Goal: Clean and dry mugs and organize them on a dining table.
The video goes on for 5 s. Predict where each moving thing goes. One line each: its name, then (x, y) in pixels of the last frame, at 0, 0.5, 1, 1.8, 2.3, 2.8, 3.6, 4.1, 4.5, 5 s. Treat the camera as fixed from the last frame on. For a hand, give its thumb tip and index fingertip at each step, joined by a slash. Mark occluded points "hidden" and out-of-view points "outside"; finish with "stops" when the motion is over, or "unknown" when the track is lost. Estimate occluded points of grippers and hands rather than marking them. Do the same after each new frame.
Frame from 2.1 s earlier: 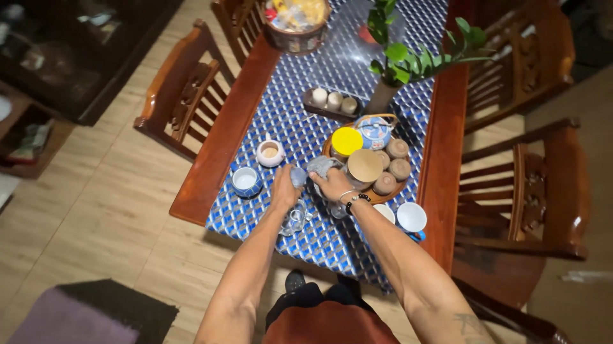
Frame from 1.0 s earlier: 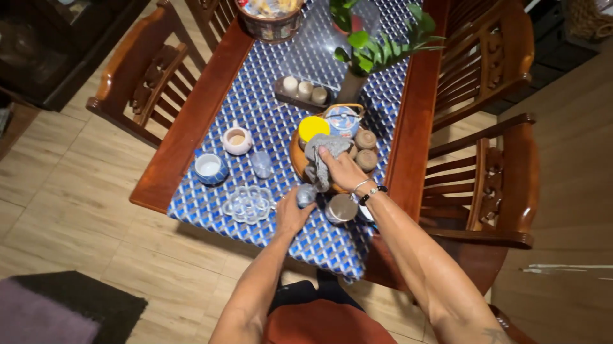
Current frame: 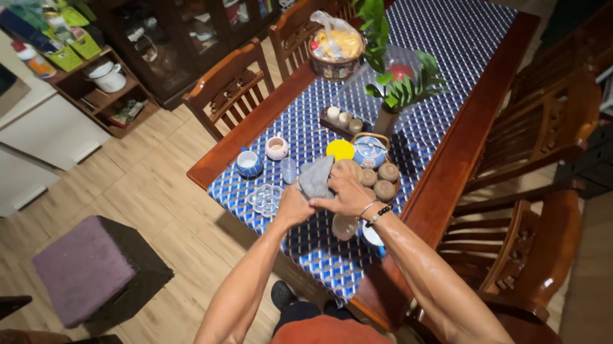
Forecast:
grey cleaning cloth: (316, 178) (321, 176) (315, 151) (308, 189) (323, 175) (307, 183) (328, 156) (324, 156) (325, 150) (321, 159)
small clear glass: hidden hidden hidden (292, 150) (298, 154) (289, 153) (306, 158) (300, 149) stops
left hand: (323, 201)/(315, 174) (312, 186)/(309, 172) (315, 175)/(309, 166) (290, 158)/(306, 151) (313, 168)/(306, 139) (309, 159)/(297, 143) (324, 162)/(304, 150) (320, 151)/(304, 142) (324, 158)/(302, 136) (322, 152)/(302, 139)
right hand: (311, 204)/(322, 187) (310, 203)/(318, 198) (312, 151)/(311, 166) (320, 158)/(303, 158) (329, 156)/(314, 161) (315, 176)/(308, 168) (304, 174)/(310, 165) (300, 171)/(306, 161) stops

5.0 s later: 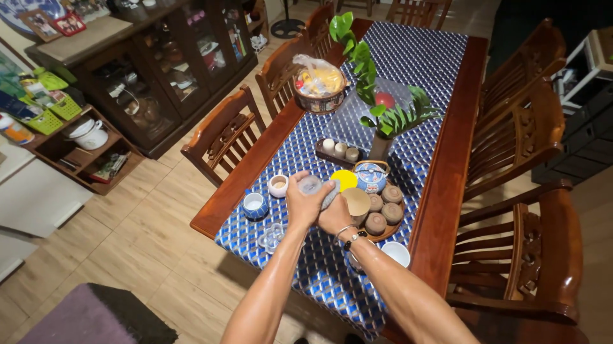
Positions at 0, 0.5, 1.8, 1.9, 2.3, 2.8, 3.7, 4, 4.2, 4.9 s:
grey cleaning cloth: (330, 192) (333, 197) (344, 191) (345, 194) (318, 196) (316, 194) (324, 197) (328, 194) (326, 188) (320, 223)
left hand: (334, 186)/(311, 176) (331, 190)/(317, 178) (320, 199)/(312, 186) (321, 198)/(318, 186) (338, 195)/(336, 182) (336, 207)/(328, 185) (344, 206)/(336, 188) (341, 208)/(345, 193) (341, 206)/(336, 185) (318, 229)/(305, 218)
right hand: (309, 206)/(314, 195) (328, 189)/(316, 187) (339, 205)/(338, 202) (345, 212)/(341, 203) (323, 192)/(319, 183) (320, 194)/(319, 175) (325, 198)/(326, 180) (325, 197)/(322, 185) (331, 180)/(325, 176) (323, 230)/(321, 223)

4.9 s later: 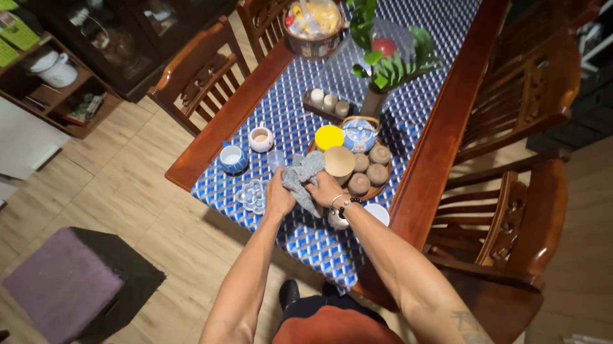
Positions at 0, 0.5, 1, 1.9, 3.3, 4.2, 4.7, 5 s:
grey cleaning cloth: (304, 178) (327, 184) (350, 182) (366, 185) (322, 182) (342, 114) (373, 116) (364, 181)
tall cream mug: (337, 218) (337, 218) (337, 218) (333, 208) hidden (355, 142) (378, 138) (364, 149)
left hand: (300, 183)/(288, 171) (298, 196)/(288, 174) (305, 206)/(291, 177) (346, 220)/(326, 197) (322, 172)/(323, 155) (366, 174)/(352, 131) (403, 164)/(367, 117) (377, 172)/(361, 127)
right hand: (306, 184)/(305, 177) (331, 186)/(330, 177) (361, 182)/(359, 173) (376, 183)/(370, 174) (318, 188)/(318, 175) (362, 119)/(339, 114) (373, 116)/(349, 120) (362, 133)/(337, 140)

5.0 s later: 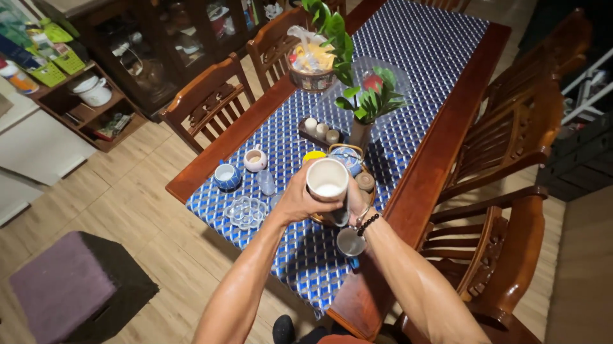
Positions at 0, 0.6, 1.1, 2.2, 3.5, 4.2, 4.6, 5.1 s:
grey cleaning cloth: (339, 212) (332, 198) (340, 193) (338, 224) (356, 240) (323, 229) (367, 197) (358, 211)
tall cream mug: (327, 182) (318, 168) (316, 204) (316, 240) stops
blue mug with white inside: (351, 244) (351, 244) (351, 244) (351, 244) hidden hidden (307, 208) (343, 219)
left hand: (341, 204)/(330, 161) (340, 188)/(322, 152) (327, 221)/(313, 189) (323, 256)/(310, 226) (357, 266)/(350, 231) (347, 255)/(328, 222) (327, 229)/(296, 200) (354, 244)/(335, 197)
right hand: (340, 167)/(317, 171) (337, 147)/(318, 149) (332, 184)/(322, 190) (335, 239)/(335, 230) (365, 266)/(358, 256) (333, 256)/(314, 244) (366, 208)/(357, 195) (360, 181)/(331, 190)

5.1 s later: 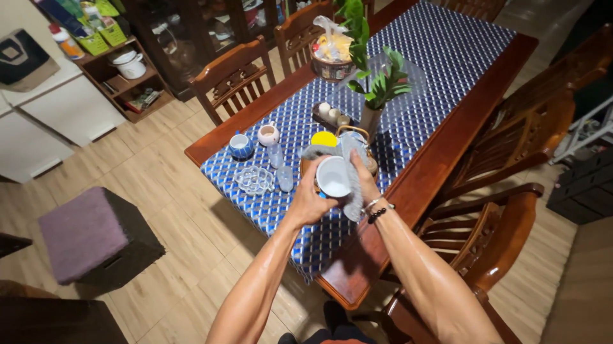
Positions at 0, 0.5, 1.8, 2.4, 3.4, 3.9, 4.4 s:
grey cleaning cloth: (351, 177) (365, 200) (357, 215) (352, 230) (350, 220) (355, 218) (288, 187)
blue mug with white inside: (334, 178) (345, 184) (339, 213) (343, 229) (344, 223) (350, 224) (327, 218)
left hand: (341, 197)/(329, 156) (353, 206)/(330, 165) (350, 237)/(331, 201) (343, 240)/(336, 204) (346, 239)/(330, 210) (350, 239)/(337, 204) (288, 192)/(276, 181)
right hand: (355, 148)/(329, 156) (359, 168)/(344, 164) (349, 200)/(344, 209) (344, 215)/(338, 212) (356, 224)/(350, 208) (355, 217)/(353, 206) (281, 183)/(280, 179)

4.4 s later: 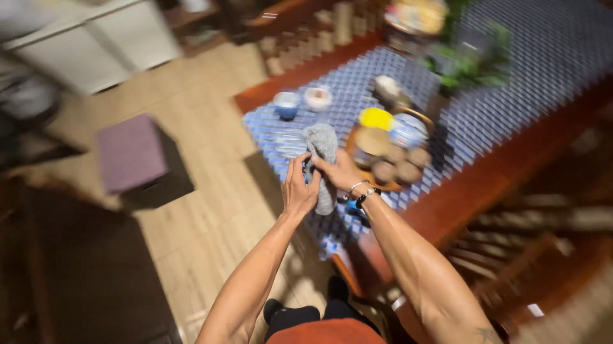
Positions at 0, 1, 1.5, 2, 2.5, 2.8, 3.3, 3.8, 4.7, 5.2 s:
grey cleaning cloth: (322, 162) (45, 186) (60, 175) (35, 191) outside outside outside outside outside outside
left hand: (320, 168)/(311, 154) (54, 189)/(51, 195) (33, 172)/(36, 176) (48, 176)/(46, 182) outside outside (13, 171)/outside (3, 188)/outside outside (1, 188)/(8, 193)
right hand: (316, 157)/(316, 153) (38, 180)/(49, 186) (54, 168)/(36, 167) (43, 179)/(28, 182) outside outside outside outside outside outside

